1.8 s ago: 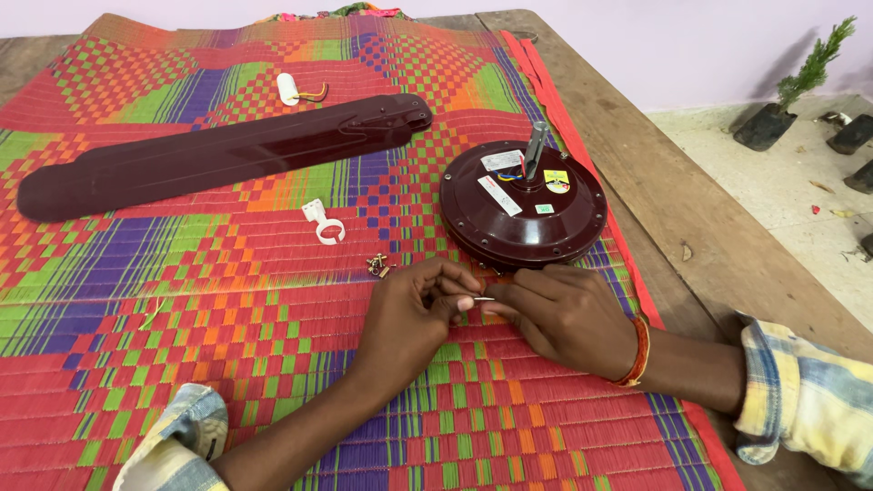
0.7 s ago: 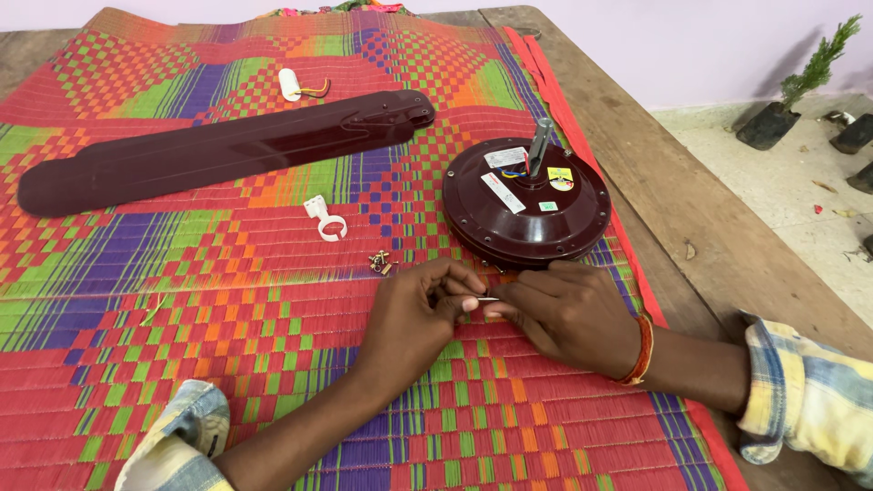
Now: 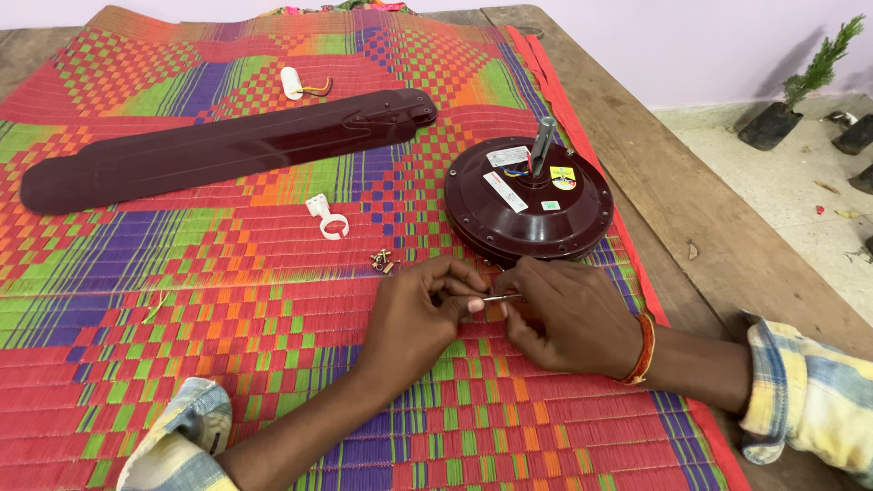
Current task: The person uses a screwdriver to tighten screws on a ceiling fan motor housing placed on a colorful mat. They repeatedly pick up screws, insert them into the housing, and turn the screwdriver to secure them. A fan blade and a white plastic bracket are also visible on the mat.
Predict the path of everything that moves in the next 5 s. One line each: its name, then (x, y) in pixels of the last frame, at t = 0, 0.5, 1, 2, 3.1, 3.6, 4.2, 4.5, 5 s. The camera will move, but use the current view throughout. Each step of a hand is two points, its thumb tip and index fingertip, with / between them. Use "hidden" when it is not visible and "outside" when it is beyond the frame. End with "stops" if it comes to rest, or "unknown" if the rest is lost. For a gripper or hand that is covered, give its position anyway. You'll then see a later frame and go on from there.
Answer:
small screwdriver: (507, 296) (490, 298) (489, 299) (493, 310) (514, 404) (493, 279) (491, 287) (503, 290) (594, 218)
left hand: (478, 299)/(482, 291) (471, 296)/(480, 285) (476, 296)/(482, 286) (386, 250)/(382, 245) (483, 292)/(482, 283) (464, 268)/(468, 261) (475, 283)/(481, 281) (420, 259)/(425, 252) (462, 218)/(459, 180)
right hand: (507, 313)/(503, 287) (511, 314)/(502, 299) (509, 314)/(501, 301) (506, 313)/(511, 313) (514, 382)/(536, 376) (498, 289)/(513, 284) (493, 299)/(504, 288) (495, 303)/(501, 288) (592, 230)/(585, 217)

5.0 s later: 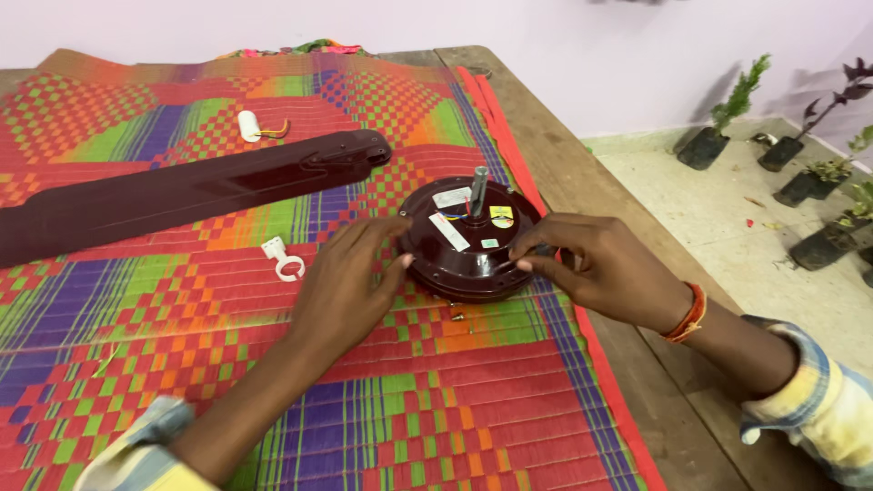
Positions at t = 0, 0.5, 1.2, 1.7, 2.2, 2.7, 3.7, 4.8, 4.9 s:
small screwdriver: (525, 256) (528, 268) (504, 264) (489, 262) (494, 283) (452, 366) (450, 371) hidden hidden
maroon fan blade: (184, 195) (184, 195) (184, 195) (184, 195) (184, 195) (193, 186) (178, 194) (401, 330) (371, 377)
left hand: (406, 259)/(402, 224) (476, 211)/(475, 178) (473, 228)/(463, 193) (459, 218)/(442, 188) (376, 178)/(368, 168) (256, 207)/(236, 157) (225, 194)/(183, 149) (379, 322)/(387, 274) (349, 362)/(363, 314)
right hand: (524, 268)/(518, 256) (518, 284)/(513, 273) (530, 290)/(502, 280) (491, 279)/(498, 261) (493, 300)/(477, 284) (465, 376)/(451, 365) (468, 380)/(450, 369) (741, 235)/(691, 282) (707, 242)/(666, 284)

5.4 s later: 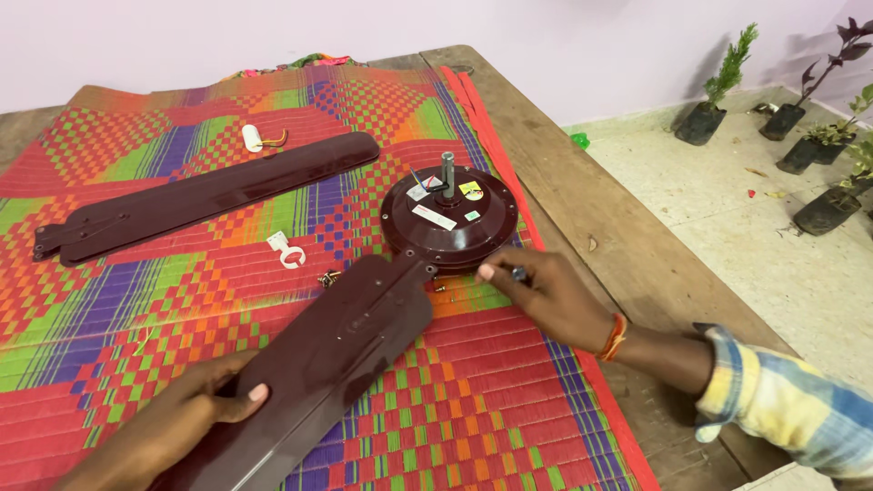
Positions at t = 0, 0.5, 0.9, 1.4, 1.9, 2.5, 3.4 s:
small screwdriver: (517, 274) (480, 288) (455, 272) (454, 278) (448, 278) stops
maroon fan blade: (293, 398) (275, 406) (264, 399) stops
left hand: (269, 387)/(280, 371) (241, 372)/(226, 340) (382, 245)/(409, 287) (385, 253)/(408, 303) (384, 255)/(407, 310) stops
right hand: (486, 274)/(484, 282) (447, 285)/(485, 314) (460, 231)/(454, 288) (459, 236)/(460, 294) (452, 237)/(456, 295) (447, 240)/(453, 297) (446, 241)/(452, 298)

